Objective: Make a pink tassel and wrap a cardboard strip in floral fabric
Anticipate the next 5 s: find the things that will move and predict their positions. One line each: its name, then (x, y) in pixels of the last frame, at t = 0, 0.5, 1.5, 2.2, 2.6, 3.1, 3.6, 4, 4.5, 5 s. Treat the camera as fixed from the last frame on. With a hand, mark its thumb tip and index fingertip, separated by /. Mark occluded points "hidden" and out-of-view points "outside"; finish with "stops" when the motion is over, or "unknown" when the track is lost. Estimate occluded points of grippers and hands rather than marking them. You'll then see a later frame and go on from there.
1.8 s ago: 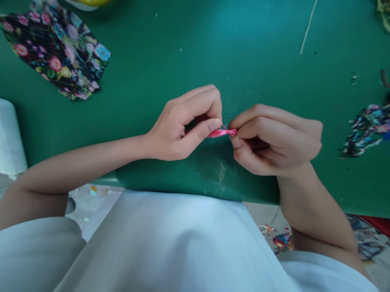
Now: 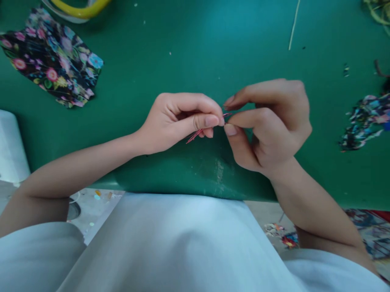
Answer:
pink thread tassel: (201, 130) (204, 128) (201, 119) (201, 132) (198, 121) (196, 121) (196, 119) (196, 122) (196, 124) (200, 133)
left hand: (227, 117)/(221, 127) (230, 116)/(223, 126) (230, 124)/(213, 111) (234, 124)/(216, 120) (232, 124)/(228, 118) (231, 128)/(223, 129) (226, 121)/(221, 125) (228, 126)/(222, 129) (230, 133)/(224, 134) (229, 121)/(223, 124)
right hand: (225, 124)/(229, 131) (226, 119)/(224, 128) (218, 118)/(219, 127) (221, 128)/(223, 127) (226, 126)/(229, 121) (216, 131)/(224, 126) (215, 141)/(227, 110) (213, 129)/(230, 133) (226, 122)/(233, 133) (234, 109)/(230, 125)

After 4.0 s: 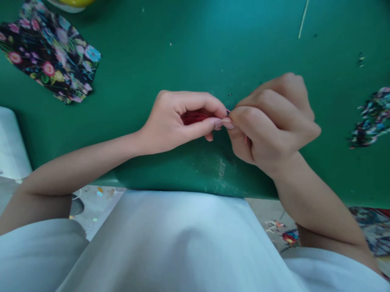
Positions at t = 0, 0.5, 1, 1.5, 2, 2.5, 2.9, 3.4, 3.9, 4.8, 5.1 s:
pink thread tassel: (197, 117) (197, 120) (202, 128) (197, 111) (203, 125) (197, 108) (195, 106) (193, 107) (193, 110) (197, 111) (196, 118)
left hand: (232, 121)/(225, 124) (233, 128)/(227, 130) (234, 115)/(227, 119) (232, 116)/(234, 115) (229, 126)/(225, 134) (233, 114)/(223, 114) (232, 104)/(221, 113) (230, 100)/(218, 109) (227, 105)/(216, 117) (218, 105)/(215, 115) (220, 105)/(212, 121)
right hand: (216, 125)/(234, 129) (229, 117)/(236, 129) (239, 103)/(234, 120) (213, 117)/(239, 128) (220, 127)/(234, 139) (218, 119)/(232, 112) (224, 107)/(230, 114) (224, 105)/(224, 112) (225, 110)/(217, 115) (220, 113)/(231, 122) (220, 108)/(231, 122)

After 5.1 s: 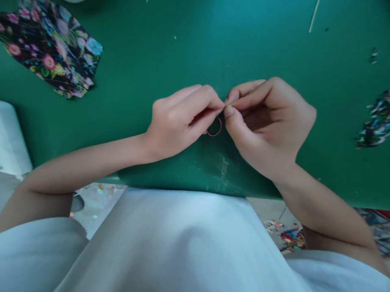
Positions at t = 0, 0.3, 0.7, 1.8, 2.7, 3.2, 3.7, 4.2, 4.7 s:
pink thread tassel: (201, 114) (200, 108) (200, 103) (199, 100) stops
left hand: (226, 101)/(217, 118) (219, 103)/(219, 112) (230, 106)/(222, 110) (234, 103)/(223, 108) (243, 104)/(220, 106) (246, 103)/(220, 106) (249, 106)/(218, 109) (249, 104)/(218, 108) (243, 102)/(215, 109)
right hand: (226, 104)/(237, 119) (228, 103)/(231, 109) (234, 99)/(234, 93) (228, 103)/(227, 91) (229, 103)/(226, 102) (226, 101)/(223, 101) (230, 96)/(238, 95) (228, 106)/(230, 109) (233, 106)/(228, 104)

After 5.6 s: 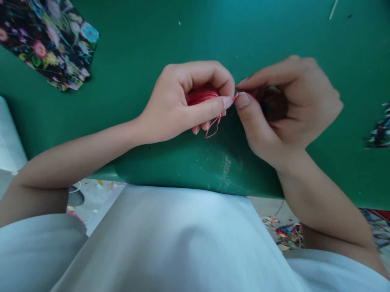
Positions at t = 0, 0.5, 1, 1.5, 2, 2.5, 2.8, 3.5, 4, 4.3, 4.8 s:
left hand: (252, 98)/(225, 106) (256, 97)/(224, 103) (237, 97)/(225, 103) (235, 103)/(222, 108) (234, 97)/(225, 109) (232, 99)/(224, 110) (234, 99)/(225, 110) (256, 101)/(226, 108) (253, 103)/(227, 107) (254, 94)/(224, 109) (237, 102)/(224, 109)
right hand: (236, 97)/(237, 92) (249, 91)/(248, 91) (239, 95)/(236, 95) (241, 98)/(234, 95) (239, 98)/(238, 106) (240, 95)/(232, 104) (237, 96)/(241, 97) (235, 93)/(231, 92) (228, 104)/(233, 104) (235, 101)/(233, 106) (255, 87)/(246, 106)

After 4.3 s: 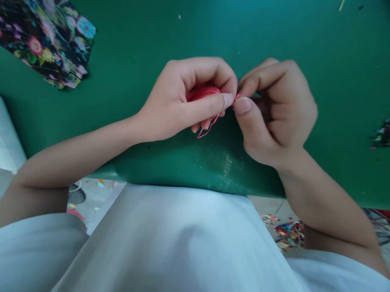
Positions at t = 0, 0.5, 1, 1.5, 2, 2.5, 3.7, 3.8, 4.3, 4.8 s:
left hand: (259, 92)/(226, 107) (239, 100)/(226, 107) (249, 100)/(227, 108) (261, 97)/(225, 106) (258, 99)/(224, 108) (237, 97)/(227, 106) (240, 93)/(230, 96) (247, 97)/(233, 89) (244, 99)/(236, 96) (244, 100)/(235, 100)
right hand: (237, 99)/(236, 104) (260, 84)/(249, 104) (257, 89)/(246, 107) (236, 105)/(243, 104) (241, 101)/(240, 96) (240, 97)/(245, 85) (249, 91)/(231, 96) (248, 90)/(231, 97) (247, 93)/(229, 100) (269, 82)/(241, 85)

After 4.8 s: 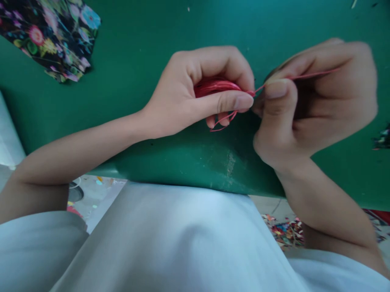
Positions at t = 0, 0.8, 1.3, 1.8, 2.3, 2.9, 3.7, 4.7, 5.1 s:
pink thread tassel: (218, 87) (215, 86) (216, 84) (219, 84) (216, 91) (215, 92) (215, 95) (218, 92) (219, 93)
left hand: (255, 96)/(244, 96) (252, 93)/(243, 101) (259, 86)/(247, 98) (259, 75)/(245, 101) (257, 99)/(242, 105) (250, 103)/(238, 109) (245, 99)/(227, 106) (245, 101)/(234, 100) (243, 101)/(234, 103)
right hand: (282, 77)/(252, 81) (299, 67)/(275, 72) (296, 59)/(275, 71) (294, 63)/(278, 70) (290, 68)/(277, 78) (307, 70)/(287, 78) unknown

